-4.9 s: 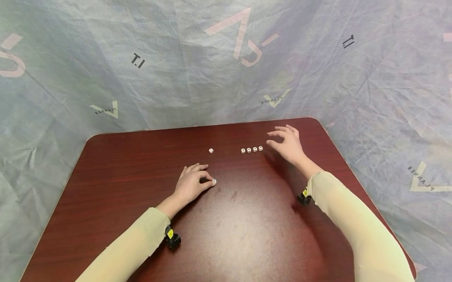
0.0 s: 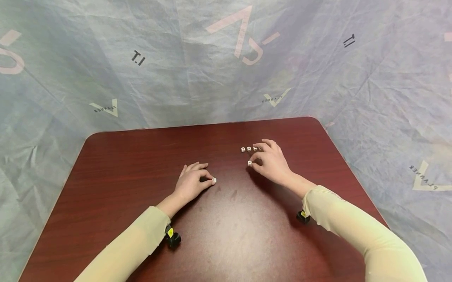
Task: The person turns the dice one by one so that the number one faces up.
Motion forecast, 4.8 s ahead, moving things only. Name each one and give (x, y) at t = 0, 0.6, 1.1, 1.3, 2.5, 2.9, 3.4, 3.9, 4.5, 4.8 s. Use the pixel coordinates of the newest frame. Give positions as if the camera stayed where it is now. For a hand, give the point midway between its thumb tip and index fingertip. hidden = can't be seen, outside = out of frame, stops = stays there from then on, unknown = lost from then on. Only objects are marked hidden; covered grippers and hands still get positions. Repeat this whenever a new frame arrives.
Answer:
small white die: (250, 163) (253, 169) (253, 171) (253, 172) (253, 172) (253, 171) (252, 164) (251, 167) (248, 172) (248, 173)
right hand: (252, 164) (255, 170) (255, 173) (255, 173) (255, 173) (255, 172) (253, 165) (253, 168) (250, 174) (251, 174)

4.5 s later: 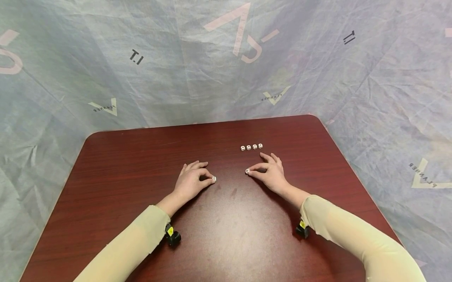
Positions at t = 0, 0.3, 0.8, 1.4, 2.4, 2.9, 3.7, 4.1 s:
small white die: (247, 171) (248, 171) (249, 171) (249, 171) (249, 171) (249, 171) (265, 148) (272, 135)
right hand: (250, 172) (250, 173) (251, 173) (253, 171) (251, 173) (251, 173) (267, 151) (274, 137)

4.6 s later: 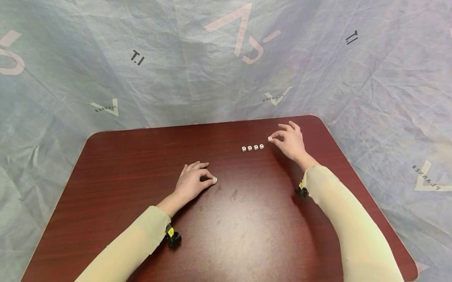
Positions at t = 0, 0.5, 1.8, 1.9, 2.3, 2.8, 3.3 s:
small white die: (215, 179) (215, 179) (214, 180) (214, 180) (214, 180) (222, 172) (223, 171)
left hand: (215, 182) (215, 182) (215, 182) (215, 182) (215, 181) (222, 174) (223, 172)

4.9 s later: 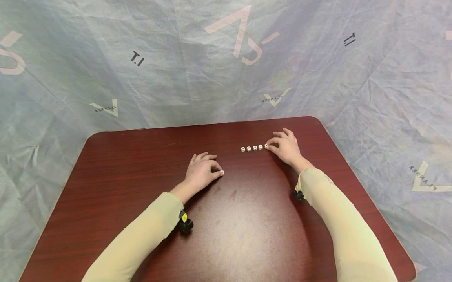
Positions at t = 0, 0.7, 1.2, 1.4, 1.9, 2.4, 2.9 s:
small white die: (222, 172) (226, 163) (225, 157) (226, 163) (225, 168) stops
left hand: (223, 174) (226, 164) (224, 159) (226, 164) (225, 169) stops

